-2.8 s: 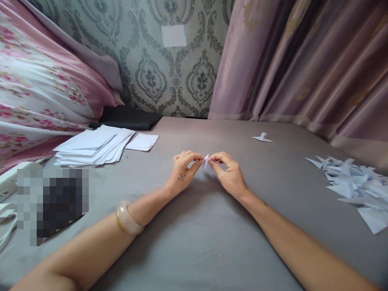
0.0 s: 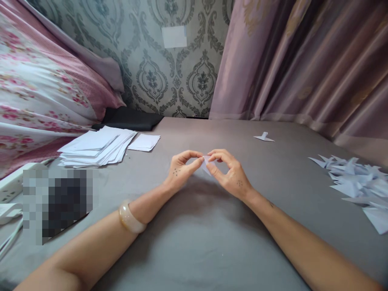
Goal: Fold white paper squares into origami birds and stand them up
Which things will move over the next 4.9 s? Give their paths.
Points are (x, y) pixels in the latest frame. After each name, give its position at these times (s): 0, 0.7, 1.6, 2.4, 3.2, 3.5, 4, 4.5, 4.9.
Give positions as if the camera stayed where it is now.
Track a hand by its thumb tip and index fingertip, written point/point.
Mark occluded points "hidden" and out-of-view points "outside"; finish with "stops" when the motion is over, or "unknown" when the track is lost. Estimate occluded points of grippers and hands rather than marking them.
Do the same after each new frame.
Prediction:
folded white origami paper: (206, 163) (206, 166) (207, 165) (207, 162) (206, 161) (207, 158) (207, 160) (204, 150) (207, 152)
left hand: (204, 159)/(203, 159) (205, 159)/(203, 160) (205, 158)/(204, 159) (206, 161)/(204, 160) (205, 158)/(201, 147) (207, 162)/(207, 159) (210, 164)/(208, 165) (205, 157)/(201, 157) (211, 161)/(209, 160)
right hand: (208, 166)/(209, 162) (210, 162)/(209, 164) (210, 161)/(214, 156) (213, 159)/(215, 156) (213, 158)/(210, 158) (214, 159)/(208, 160) (213, 161)/(209, 160) (215, 155)/(220, 146) (213, 159)/(213, 161)

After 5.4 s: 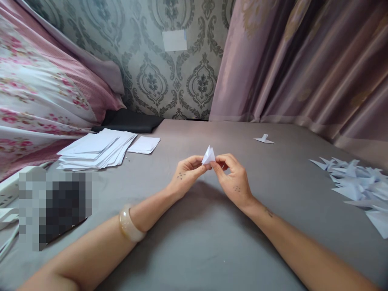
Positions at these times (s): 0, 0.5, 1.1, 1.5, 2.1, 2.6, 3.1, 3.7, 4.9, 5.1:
folded white origami paper: (209, 157) (208, 157) (209, 159) (209, 160) (208, 160) (209, 159) (209, 161) (210, 164) (204, 170) (203, 169)
left hand: (211, 166)/(211, 162) (210, 166)/(210, 160) (208, 164)/(206, 161) (208, 164)/(206, 164) (207, 162)/(206, 159) (209, 162)/(208, 161) (209, 163)/(209, 162) (210, 164)/(208, 163) (206, 161)/(202, 158) (204, 159)/(201, 156)
right hand: (214, 162)/(213, 164) (212, 164)/(212, 165) (212, 166)/(211, 168) (211, 166)/(210, 169) (211, 166)/(209, 168) (211, 165)/(212, 162) (213, 164)/(211, 164) (213, 166)/(211, 165) (208, 168)/(211, 161) (206, 169)/(206, 168)

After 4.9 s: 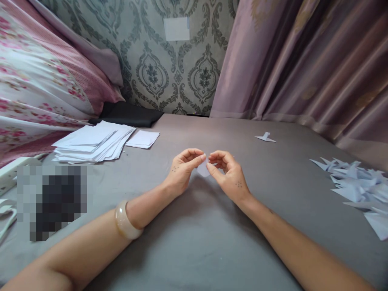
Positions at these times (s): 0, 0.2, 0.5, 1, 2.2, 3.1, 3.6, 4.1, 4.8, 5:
folded white origami paper: (203, 167) (202, 166) (205, 164) (207, 161) (202, 167) (209, 160) stops
left hand: (206, 158)/(202, 155) (204, 156)/(201, 152) (206, 158)/(207, 155) (209, 163)/(208, 157) (204, 157)/(202, 156) (209, 163)/(208, 163) stops
right hand: (208, 165)/(211, 157) (205, 166)/(206, 164) (208, 164)/(209, 164) (212, 163)/(211, 162) (204, 167)/(205, 165) (210, 162)/(211, 161) (214, 162)/(217, 156) (214, 164)/(210, 163) (225, 159)/(222, 159) (221, 166)/(218, 153)

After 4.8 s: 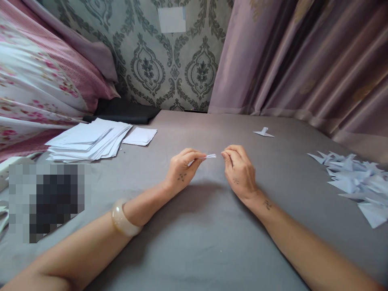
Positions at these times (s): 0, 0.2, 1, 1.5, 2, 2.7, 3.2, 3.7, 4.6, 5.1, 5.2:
folded white origami paper: (206, 157) (205, 156) (207, 159) (207, 163) (210, 164) (209, 159) (209, 155) (210, 157) (209, 162) (208, 167) (209, 166)
left hand: (204, 157)/(207, 157) (204, 157)/(207, 157) (210, 160)/(207, 160) (210, 160)/(211, 162) (211, 160)/(204, 169) (208, 160)/(205, 166) (212, 156)/(209, 162) (210, 156)/(210, 158) (209, 166)/(206, 166) (200, 154)/(206, 154) (201, 160)/(208, 160)
right hand: (224, 155)/(221, 154) (220, 162)/(217, 148) (211, 156)/(212, 159) (208, 153)/(209, 160) (214, 151)/(215, 162) (213, 154)/(208, 160) (210, 156)/(208, 157) (223, 143)/(213, 149) (212, 165)/(211, 163) (217, 167)/(209, 168) (218, 168)/(210, 169)

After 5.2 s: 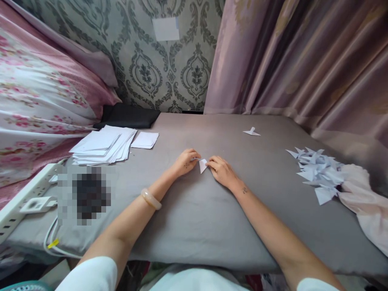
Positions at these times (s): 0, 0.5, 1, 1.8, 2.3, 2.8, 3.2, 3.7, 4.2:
left hand: (196, 161)/(202, 160) (199, 166)/(203, 164) (201, 161)/(202, 164) (200, 161)/(200, 163) (200, 162)/(200, 163) (200, 161)/(199, 163) (200, 162)/(199, 161) (198, 164)/(204, 164) (191, 168)/(205, 167)

